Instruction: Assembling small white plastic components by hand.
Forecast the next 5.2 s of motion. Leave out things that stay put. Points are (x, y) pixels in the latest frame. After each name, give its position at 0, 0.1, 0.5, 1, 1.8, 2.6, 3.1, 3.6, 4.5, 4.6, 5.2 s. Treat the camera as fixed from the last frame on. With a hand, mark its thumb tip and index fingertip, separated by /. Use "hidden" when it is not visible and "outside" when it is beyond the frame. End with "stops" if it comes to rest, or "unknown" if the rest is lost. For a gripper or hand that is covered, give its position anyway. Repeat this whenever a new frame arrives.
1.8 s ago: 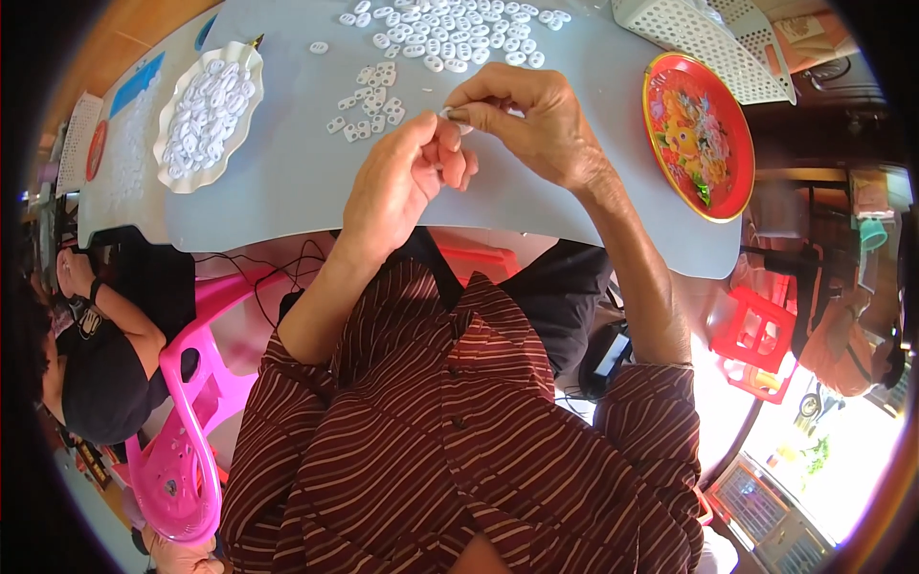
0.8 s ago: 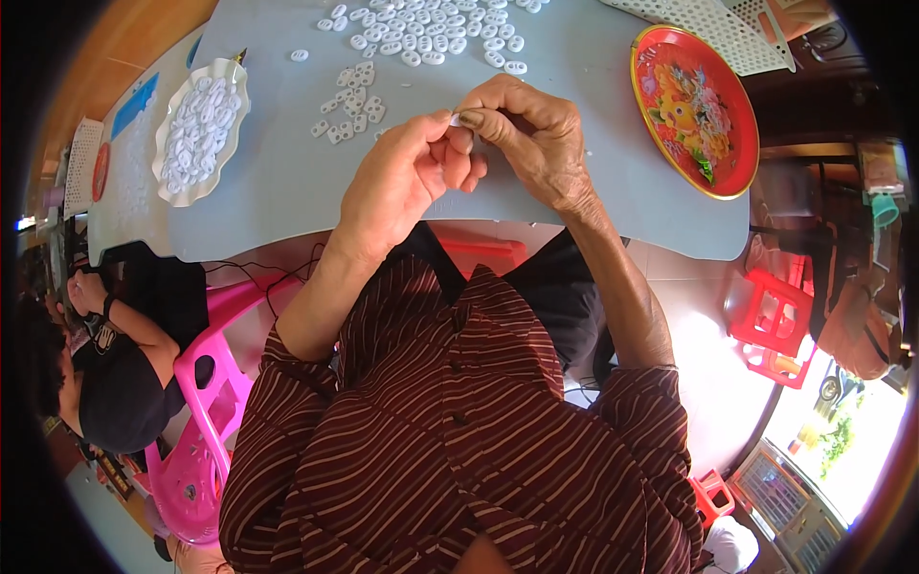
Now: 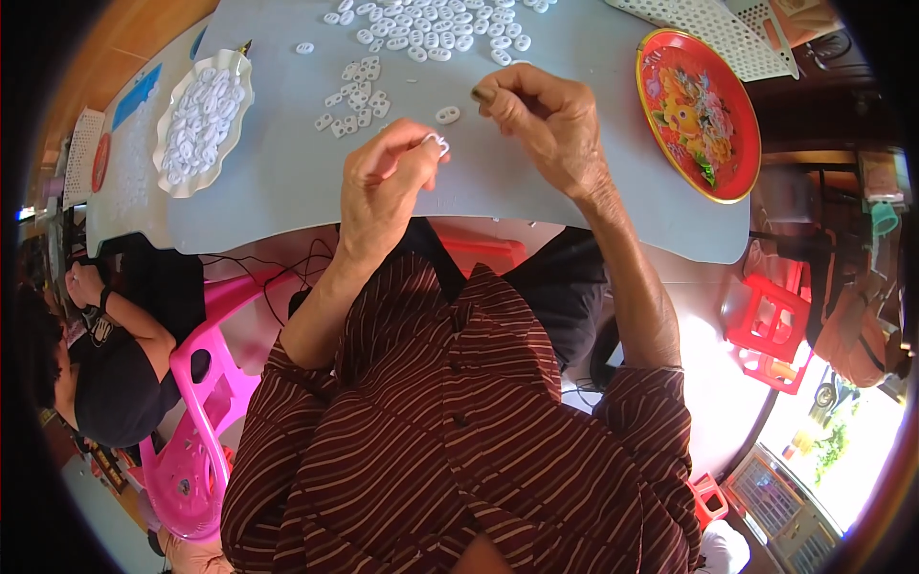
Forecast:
small white two-hole plastic insert: (437, 143) (425, 150) (431, 160) (432, 163) (432, 164) (485, 141) (498, 144) (503, 147) (503, 149) (502, 149) (507, 140)
left hand: (434, 146)/(440, 151) (424, 155)/(431, 157) (429, 163)/(433, 169) (425, 166)/(425, 167) (426, 166)/(429, 168) (483, 145)/(485, 153) (493, 147)/(485, 164) (501, 153)/(485, 166) (500, 156)/(491, 165) (497, 154)/(490, 164) (504, 153)/(502, 157)
right hand: (481, 97)/(482, 99) (477, 95)/(476, 91) (493, 89)/(491, 85) (680, 59)/(676, 59) (653, 68)/(651, 62) (520, 127)/(513, 123) (515, 129)/(513, 114) (516, 137)/(521, 117) (515, 131)/(514, 137) (521, 128)/(513, 135) (518, 139)/(516, 141)

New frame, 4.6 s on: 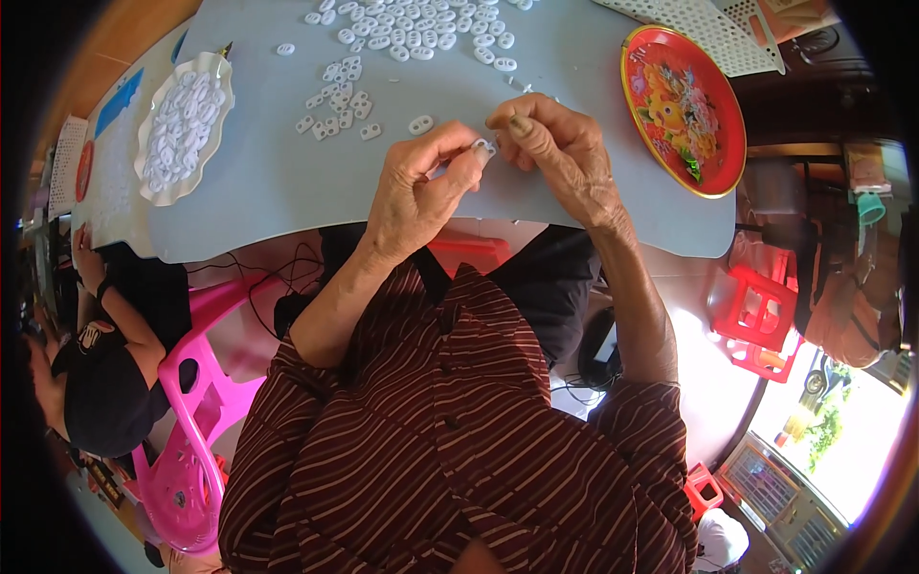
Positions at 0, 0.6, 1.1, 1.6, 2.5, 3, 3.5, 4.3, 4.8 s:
small white two-hole plastic insert: (484, 148) (489, 139) (496, 130) (511, 124) (494, 130) (494, 133) (495, 133) stops
white oval plastic shell: (421, 123) (421, 123) (425, 118) (471, 131) (486, 104) (497, 104) (495, 100) (502, 108) (498, 113)
left hand: (479, 153)/(472, 164) (487, 152)/(484, 156) (417, 123)/(420, 112) (464, 144)/(469, 128) (476, 95)/(480, 94) (493, 96)/(491, 91) (491, 90)/(491, 88) (496, 99)/(496, 94) (490, 91)/(489, 94)
right hand: (503, 126)/(495, 133) (501, 137)/(499, 140) (503, 132)/(497, 130) (516, 122)/(506, 120) (503, 134)/(509, 97) (499, 135)/(509, 95) unknown

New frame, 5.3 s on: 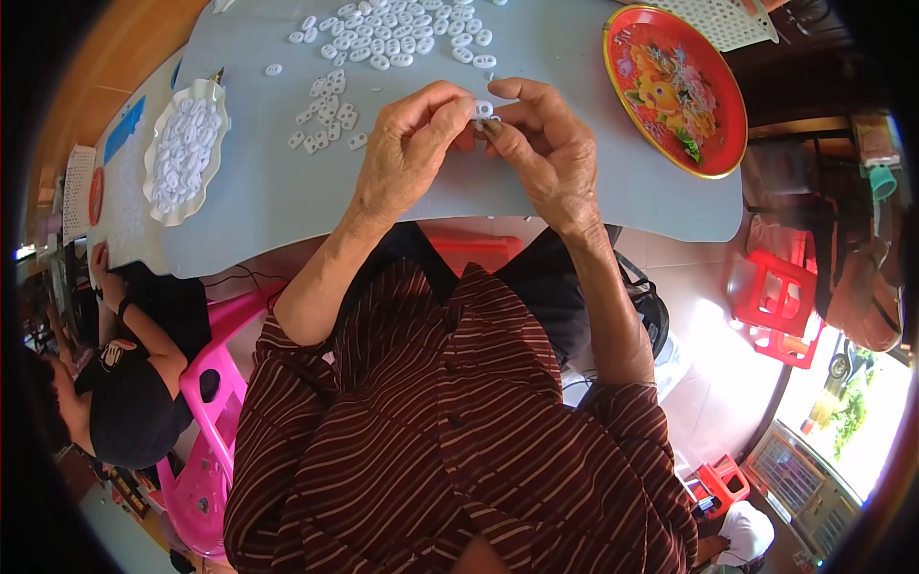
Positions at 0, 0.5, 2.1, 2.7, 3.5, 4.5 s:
left hand: (467, 100)/(469, 115) (476, 107)/(469, 124) (477, 107)/(463, 125) (474, 107)/(462, 127) (475, 107)/(464, 126) (467, 105)/(452, 128)
right hand: (493, 129)/(497, 92) (491, 133)/(496, 95) (489, 135)/(492, 96) (490, 136)/(493, 103) (486, 136)/(490, 99) (472, 144)/(478, 103)

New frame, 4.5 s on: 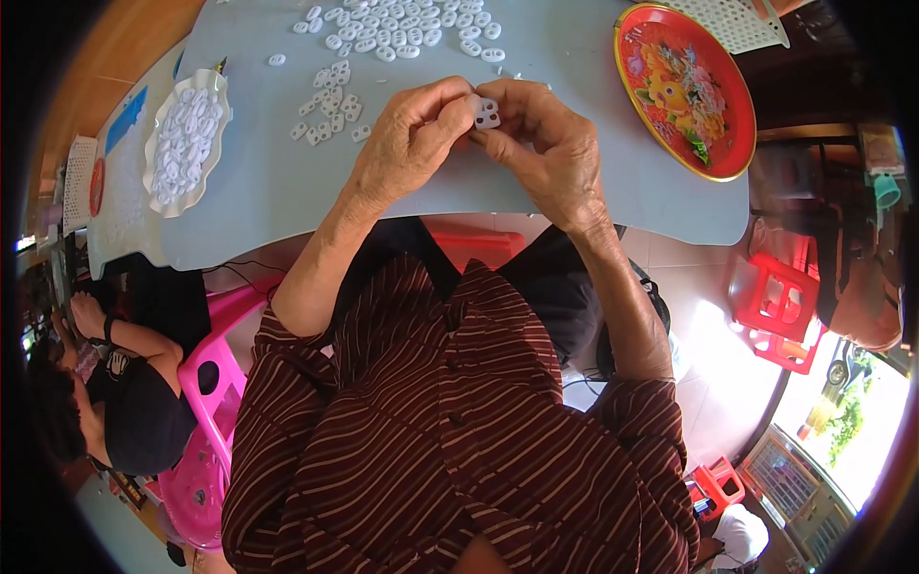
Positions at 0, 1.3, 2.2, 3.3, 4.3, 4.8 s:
small white two-hole plastic insert: (487, 121) (492, 119) (649, 39) hidden hidden hidden
white oval plastic shell: (485, 108) (494, 110) (648, 37) hidden hidden hidden
small white two-hole plastic insert: (360, 132) (360, 132) (360, 132) (360, 132) (360, 132) (426, 104)
left hand: (477, 99)/(461, 122) (480, 104)/(470, 123) (464, 148)/(466, 159) (441, 157)/(445, 165) (448, 193)/(452, 192) (418, 173)/(423, 183)
right hand: (481, 139)/(488, 97) (492, 124)/(493, 110) (504, 20)/(503, 13) (688, 127)/(693, 117) (419, 83)/(410, 64) (436, 102)/(437, 93)

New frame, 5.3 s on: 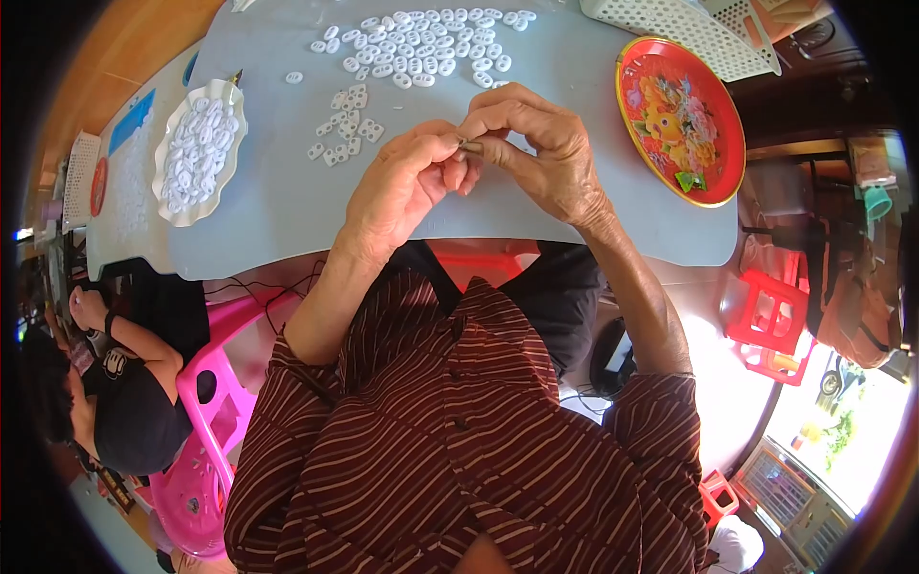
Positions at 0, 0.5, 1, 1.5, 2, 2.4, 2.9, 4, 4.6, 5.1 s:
small white two-hole plastic insert: (461, 145) (453, 132) (478, 156) (483, 164) (480, 149) (474, 152) (478, 144) (477, 143) (480, 148) (483, 139)
left hand: (445, 131)/(459, 156) (454, 141)/(454, 144) (467, 152)/(477, 167) (474, 164)/(479, 176) (474, 148)/(483, 164) (465, 156)/(476, 164) (471, 148)/(479, 158) (479, 146)/(487, 151) (481, 153)/(487, 156) (482, 145)/(488, 153)
right hand: (478, 141)/(473, 132) (475, 133)/(477, 137) (635, 66)/(632, 62) (624, 77)/(627, 72) (610, 86)/(609, 84) (492, 135)/(488, 137) (490, 128)/(490, 120) (485, 129)/(484, 143) (495, 128)/(488, 142) (493, 138)/(491, 142)

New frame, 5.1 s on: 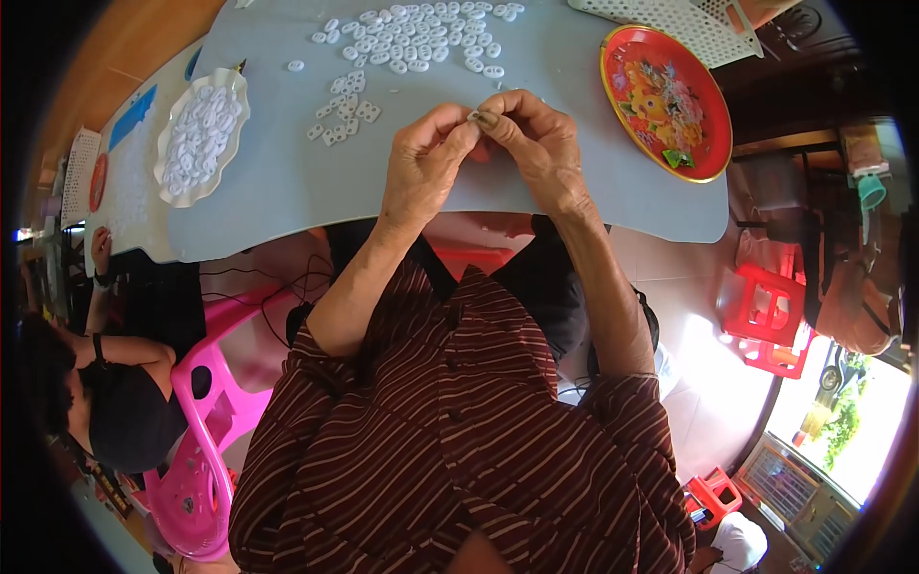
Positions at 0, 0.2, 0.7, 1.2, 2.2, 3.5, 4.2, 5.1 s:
small white two-hole plastic insert: (474, 116) (472, 113) (482, 113) (507, 109) (502, 113) (481, 126) stops
white oval plastic shell: (492, 72) (492, 72) (492, 72) (493, 74) (481, 116) stops
left hand: (473, 122)/(479, 131) (472, 120)/(477, 134) (467, 116)/(479, 118) (478, 82)/(491, 70) (473, 112)/(483, 130) (473, 108)/(466, 123) (462, 111)/(455, 124) (472, 109)/(458, 130)
right hand: (484, 115)/(482, 120) (485, 114)/(477, 115) (493, 115)/(490, 118) (513, 111)/(504, 108) (508, 114)/(504, 108) (482, 131)/(489, 100) (470, 144)/(481, 118) (481, 132)/(481, 115)

